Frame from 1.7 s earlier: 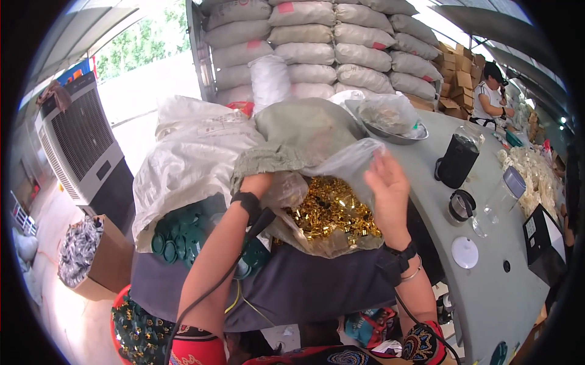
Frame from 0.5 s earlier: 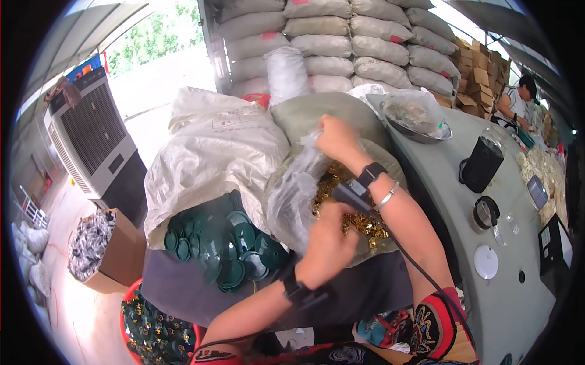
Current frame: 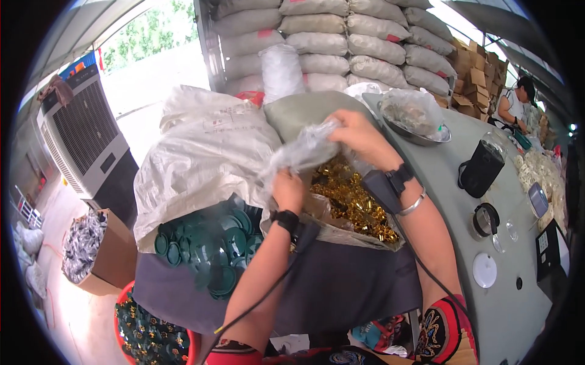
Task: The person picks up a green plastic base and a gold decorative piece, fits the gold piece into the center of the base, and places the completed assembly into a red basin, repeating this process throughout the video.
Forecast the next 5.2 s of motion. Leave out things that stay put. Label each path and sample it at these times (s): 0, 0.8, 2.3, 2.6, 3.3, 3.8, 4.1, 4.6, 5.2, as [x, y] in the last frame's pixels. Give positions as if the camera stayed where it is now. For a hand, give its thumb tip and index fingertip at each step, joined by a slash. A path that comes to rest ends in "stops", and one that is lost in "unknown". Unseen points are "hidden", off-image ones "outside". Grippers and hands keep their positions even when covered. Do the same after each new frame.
clear plastic liner bag: [304, 152] [327, 197] [319, 173] [316, 166] [337, 155] [344, 149] [346, 149] [350, 157] [349, 158]
left hand: [297, 172]/[289, 172] [295, 164]/[300, 154] [304, 197]/[299, 182] [295, 193]/[297, 177] [294, 193]/[297, 179] [297, 190]/[298, 176] [297, 190]/[300, 176] [311, 196]/[308, 182] [311, 202]/[302, 187]
right hand: [328, 139]/[324, 127] [316, 244]/[315, 220] [324, 151]/[326, 145] [337, 138]/[344, 135] [300, 171]/[298, 163] [349, 186]/[353, 176] [351, 150]/[354, 134] [355, 190]/[356, 178] [351, 209]/[346, 196]

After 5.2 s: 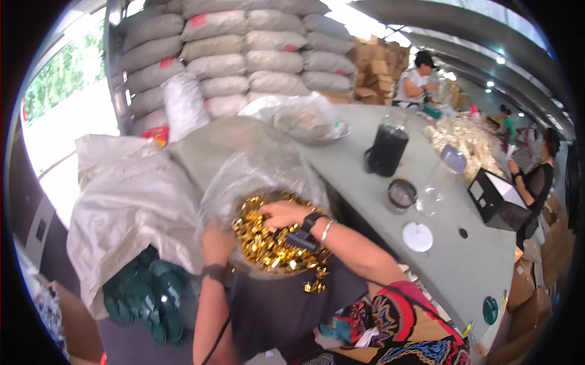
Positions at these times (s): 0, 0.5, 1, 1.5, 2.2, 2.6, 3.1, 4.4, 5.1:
green plastic base: hidden hidden hidden hidden [160, 332] [158, 330] outside outside hidden
left hand: [229, 227]/[217, 215] [312, 322]/[319, 305] [272, 318]/[269, 299] [259, 330]/[259, 314] [174, 352]/[169, 345] [166, 336]/[162, 332] outside outside outside
right hand: [269, 223]/[261, 212] [276, 227]/[281, 217] [273, 287]/[277, 261] [295, 273]/[292, 265] [265, 296]/[271, 290] [263, 288]/[268, 282] outside/[236, 359] outside/[238, 363] [247, 348]/[242, 345]

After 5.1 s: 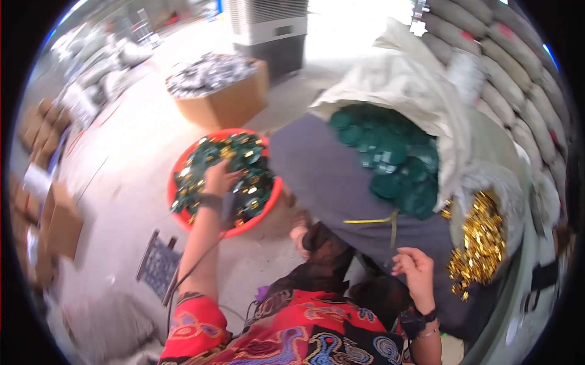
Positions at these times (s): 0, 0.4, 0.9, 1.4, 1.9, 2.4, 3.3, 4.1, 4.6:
green plastic base: hidden hidden [377, 180] [376, 214] [404, 255] [400, 254] hidden hidden hidden
gold decorative piece: hidden hidden [453, 255] [456, 255] [416, 266] [406, 262] hidden hidden hidden
green plastic base: hidden hidden hidden hidden hidden hidden hidden [376, 188] [381, 207]
left hand: [228, 162]/[230, 166] [363, 194]/[371, 176] [375, 191]/[376, 181] [376, 215]/[377, 216] [400, 264]/[403, 261] [388, 270]/[398, 259] [278, 169]/[277, 159] [366, 194]/[367, 189] [378, 217]/[377, 214]
right hand: [403, 256]/[400, 251] [407, 260]/[411, 253] [445, 270]/[448, 264] [452, 268]/[455, 266] [409, 273]/[419, 258] [401, 267]/[403, 260] [409, 262]/[410, 256] [452, 255]/[453, 248] [442, 257]/[445, 247]

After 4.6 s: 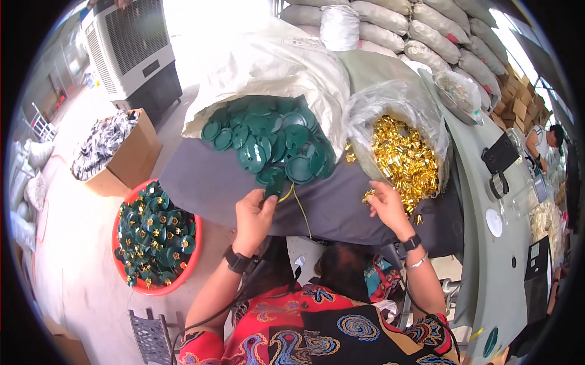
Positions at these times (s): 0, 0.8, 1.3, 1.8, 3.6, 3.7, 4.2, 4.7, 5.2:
green plastic base: [273, 189] [307, 212] [303, 221] [301, 224] hidden hidden hidden hidden hidden
gold decorative piece: [369, 195] [323, 229] [322, 224] [317, 224] hidden hidden hidden hidden hidden
green plastic base: hidden hidden hidden hidden [275, 173] [274, 172] [317, 222] [316, 224] [308, 224]
gold decorative piece: hidden hidden hidden hidden [352, 226] [355, 228] [334, 225] [332, 224] [326, 226]
left hand: [275, 199]/[274, 197] [308, 223]/[311, 220] [306, 229]/[308, 228] [307, 233]/[308, 232] [265, 187]/[268, 177] [269, 183]/[270, 179] [317, 234]/[322, 230] [317, 235]/[322, 231] [310, 235]/[315, 233]
right hand: [369, 198]/[368, 188] [322, 235]/[320, 220] [319, 229]/[318, 217] [312, 226]/[314, 216] [350, 230]/[350, 218] [353, 233]/[353, 220] [331, 232]/[330, 217] [331, 229]/[331, 217] [328, 224]/[321, 223]

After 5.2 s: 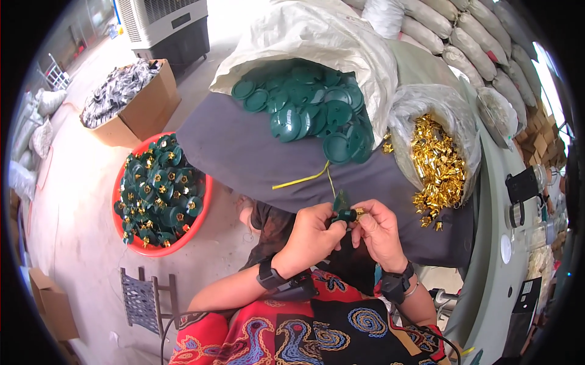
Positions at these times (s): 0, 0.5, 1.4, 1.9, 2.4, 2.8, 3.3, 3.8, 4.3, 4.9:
green plastic base: hidden hidden hidden hidden [285, 124] [288, 120] [309, 162] [350, 209] [351, 209] [172, 185]
gold decorative piece: hidden hidden hidden hidden [416, 196] [416, 197] [378, 212] [365, 218] [358, 217] [175, 180]
left hand: [342, 222]/[347, 220] [340, 225]/[343, 220] [159, 209]/[159, 205] [250, 171]/[254, 161] [288, 148]/[287, 137] [285, 130]/[272, 111] [308, 171]/[309, 163] [348, 220]/[352, 211] [342, 231]/[344, 219] [176, 188]/[175, 186]
right hand: [363, 213]/[354, 210] [352, 221]/[354, 209] [362, 202]/[355, 200] [389, 210]/[394, 200] [415, 209]/[421, 204] [414, 207]/[420, 197] [378, 220]/[376, 206] [362, 225]/[368, 208] [356, 222]/[358, 212] [374, 206]/[368, 204]

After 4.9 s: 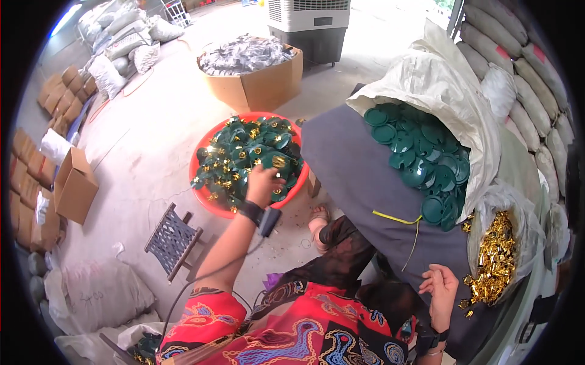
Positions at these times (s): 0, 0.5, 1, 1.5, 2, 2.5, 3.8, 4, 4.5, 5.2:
green plastic base: [433, 209] [433, 209] [433, 209] [429, 199] [429, 266] [424, 272] hidden hidden hidden hidden
gold decorative piece: hidden hidden [457, 300] [444, 289] [432, 282] [429, 284] hidden hidden hidden hidden
green plastic base: hidden hidden hidden hidden hidden hidden hidden hidden [408, 165] [423, 241]
gold decorative piece: hidden hidden hidden hidden hidden hidden hidden hidden [450, 284] [440, 275]
left hand: [278, 169]/[276, 167] [324, 179]/[327, 170] [404, 202]/[408, 195] [425, 213]/[418, 203] [421, 273]/[423, 275] [416, 280]/[419, 280] [325, 159]/[326, 150] [384, 187]/[387, 178] [404, 173]/[408, 147] [421, 242]/[421, 240]
right hand: [436, 270]/[431, 266] [449, 296]/[459, 290] [455, 296]/[461, 297] [441, 294]/[447, 286] [427, 287]/[433, 274] [423, 287]/[434, 275] [463, 295]/[475, 293] [466, 294]/[473, 296] [445, 285]/[452, 284] [433, 282]/[441, 270]

